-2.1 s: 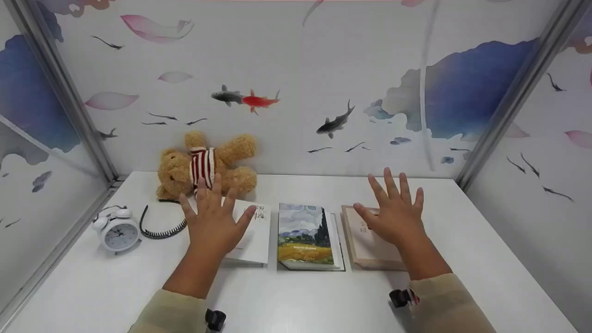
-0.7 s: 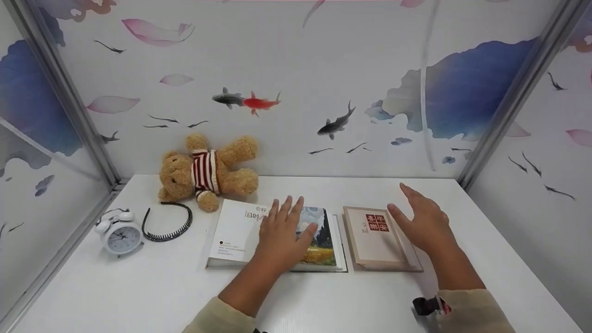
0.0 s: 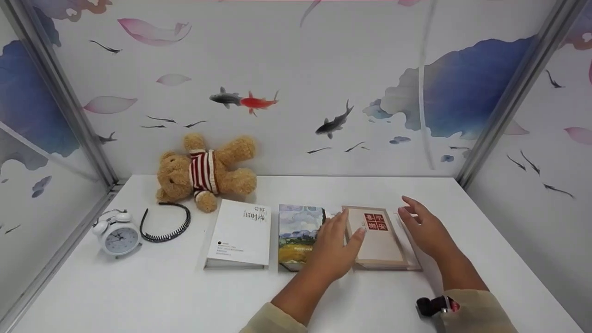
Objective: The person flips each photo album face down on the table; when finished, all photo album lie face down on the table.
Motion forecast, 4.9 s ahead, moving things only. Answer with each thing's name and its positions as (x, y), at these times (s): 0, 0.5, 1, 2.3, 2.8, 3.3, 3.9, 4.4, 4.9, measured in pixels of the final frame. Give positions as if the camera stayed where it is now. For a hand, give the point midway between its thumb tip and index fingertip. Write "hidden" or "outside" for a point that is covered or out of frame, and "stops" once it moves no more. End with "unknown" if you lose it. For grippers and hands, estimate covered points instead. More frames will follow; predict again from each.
beige photo album with red characters: (379, 238) (379, 238) (375, 235) (366, 224) (373, 225) (381, 227) (386, 228) (386, 233) (381, 236)
left hand: (359, 217) (368, 230) (365, 228) (364, 218) (371, 220) (377, 225) (382, 234) (379, 247) (374, 246)
right hand: (404, 203) (401, 213) (393, 217) (371, 209) (381, 202) (388, 207) (400, 211) (405, 222) (402, 231)

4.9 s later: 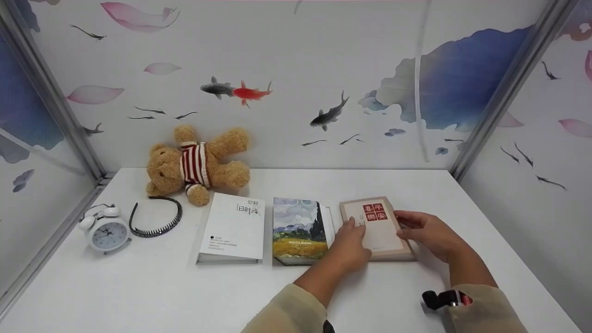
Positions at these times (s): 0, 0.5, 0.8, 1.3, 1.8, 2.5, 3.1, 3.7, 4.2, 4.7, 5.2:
landscape painting photo album: (302, 231) (302, 231) (302, 231) (302, 231) (302, 231) (302, 230) (300, 224) (299, 221) (296, 219) (298, 219) (302, 220)
left hand: (369, 238) (353, 218) (319, 202) (281, 196) (278, 203) (282, 212) (280, 200) (285, 202) (294, 200) (293, 203) (296, 211)
right hand: (397, 223) (386, 211) (358, 206) (329, 198) (325, 206) (318, 216) (309, 215) (305, 209) (306, 198) (309, 199) (314, 202)

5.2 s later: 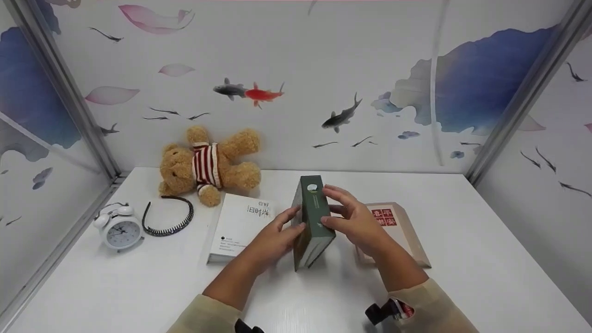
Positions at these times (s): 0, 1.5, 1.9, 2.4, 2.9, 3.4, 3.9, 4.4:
left hand: (307, 214) (314, 241) (313, 242) (314, 241) (290, 210) (241, 201) unknown
right hand: (325, 205) (335, 221) (335, 222) (335, 223) (311, 211) (275, 209) (267, 219) (263, 227)

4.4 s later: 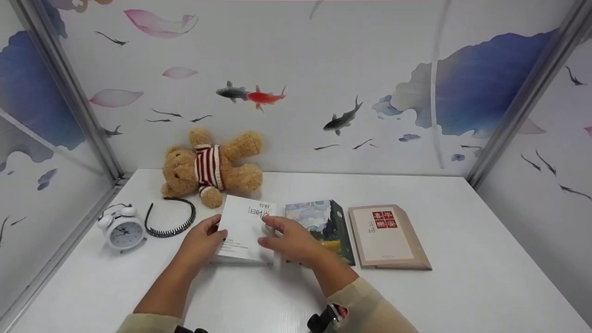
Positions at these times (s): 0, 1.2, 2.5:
left hand: (229, 222) (238, 208) (247, 221)
right hand: (265, 229) (260, 215) (266, 214)

